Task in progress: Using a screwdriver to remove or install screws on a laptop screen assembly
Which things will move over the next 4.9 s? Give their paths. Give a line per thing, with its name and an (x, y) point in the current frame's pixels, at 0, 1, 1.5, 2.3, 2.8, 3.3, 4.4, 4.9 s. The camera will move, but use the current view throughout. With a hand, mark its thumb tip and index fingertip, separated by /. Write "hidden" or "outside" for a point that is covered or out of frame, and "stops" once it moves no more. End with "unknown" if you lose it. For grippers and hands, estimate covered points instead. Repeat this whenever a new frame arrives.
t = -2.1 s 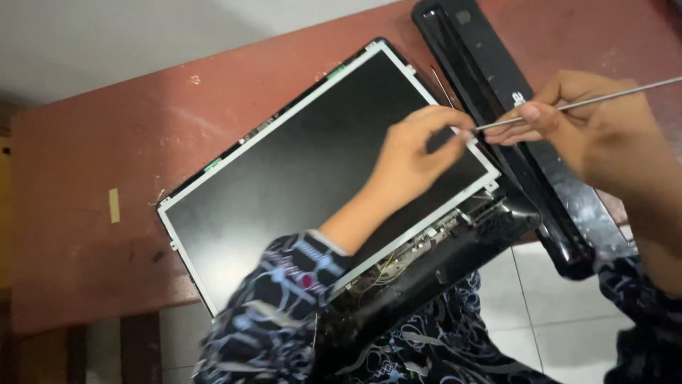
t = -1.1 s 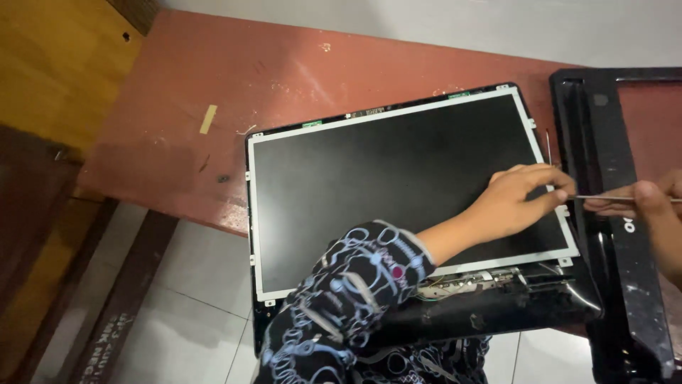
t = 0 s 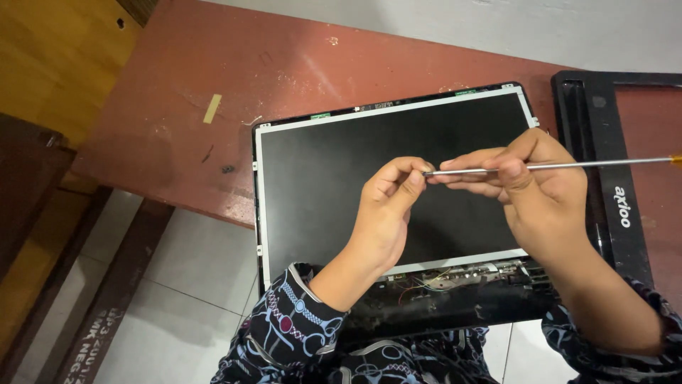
orange-handled screwdriver: (634, 161) outside outside (668, 197) (665, 209) (681, 201) (668, 173) (647, 189)
small dark screw: (426, 174) (615, 207) (603, 209) (557, 210) (561, 212) (563, 210) hidden hidden
left hand: (421, 174)/(428, 171) (609, 202)/(612, 205) (600, 205)/(607, 209) (541, 207)/(557, 214) (554, 213)/(562, 215) (558, 210)/(568, 209) (566, 214)/(568, 216) (564, 213)/(567, 215)
right hand: (507, 162)/(500, 172) outside (657, 209)/(658, 224) (599, 207)/(584, 212) (579, 208)/(581, 212) (599, 208)/(586, 212) (618, 198)/(606, 191) (599, 197)/(604, 208)

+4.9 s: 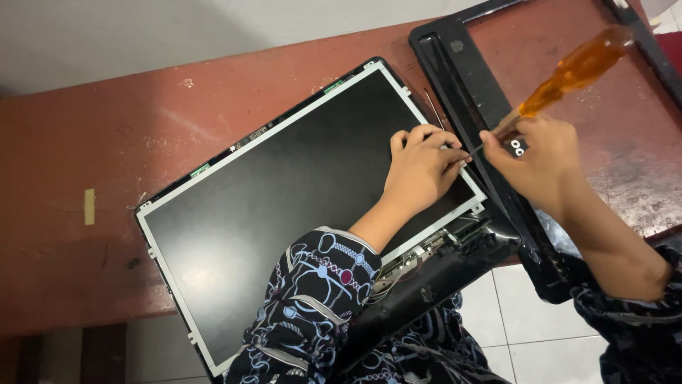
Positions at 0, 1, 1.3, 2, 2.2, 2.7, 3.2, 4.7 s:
orange-handled screwdriver: (521, 112) (538, 99) (526, 107) (530, 112) (537, 110) (536, 109) (538, 114) (515, 100)
left hand: (463, 163)/(469, 162) (465, 162)/(469, 164) (464, 163)/(470, 164) (464, 164)/(469, 165) (462, 163)/(468, 165) (463, 164)/(471, 164) (446, 152)/(470, 146) (458, 156)/(466, 162)
right hand: (486, 135)/(496, 143) (496, 120)/(513, 128) (511, 119)/(507, 118) (511, 120)/(509, 126) (505, 126)/(522, 122) (495, 124)/(526, 121) (502, 118)/(503, 132) (553, 8)/(520, 52)

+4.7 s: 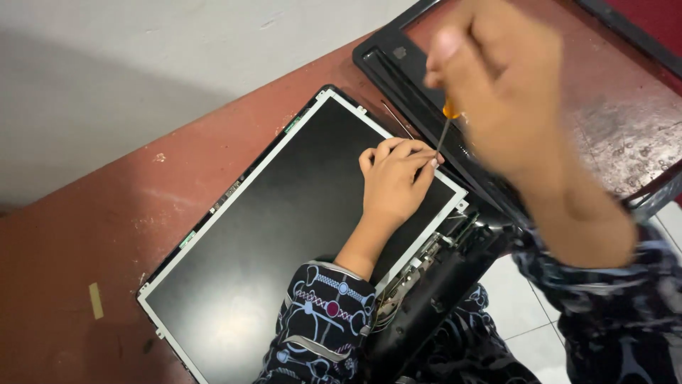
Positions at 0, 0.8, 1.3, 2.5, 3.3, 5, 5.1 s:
orange-handled screwdriver: (450, 113) (456, 100) (460, 92) (495, 98) (492, 115) hidden (312, 139)
left hand: (431, 162)/(441, 164) (428, 161)/(433, 169) (433, 160)/(441, 163) (433, 161)/(440, 163) (438, 162)/(444, 160) (138, 356)/(134, 344) (143, 335)/(138, 325)
right hand: (453, 23)/(441, 66) (412, 24)/(397, 59) outside/(489, 52) (479, 36)/(490, 68) (474, 54)/(504, 43) unknown

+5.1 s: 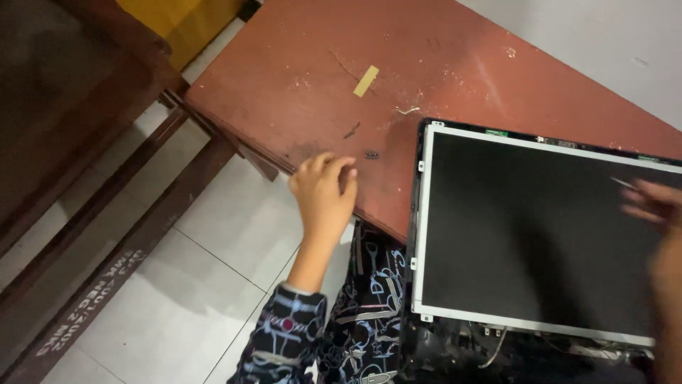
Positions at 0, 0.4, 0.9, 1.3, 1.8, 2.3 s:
orange-handled screwdriver: (650, 192) (522, 145) (531, 155) (530, 154) (531, 152) (537, 155)
small dark screw: (370, 156) (370, 156) (370, 156) (370, 156) (362, 167) (352, 169)
left hand: (353, 173)/(354, 162) (349, 167)/(347, 159) (355, 171)/(357, 169) (358, 170)/(359, 167) (354, 167)/(356, 165) (347, 175)/(346, 175)
right hand: (642, 204)/(619, 175) (455, 138)/(435, 145) (461, 151)/(440, 159) (461, 150)/(440, 157) (463, 151)/(442, 159) (469, 152)/(447, 160)

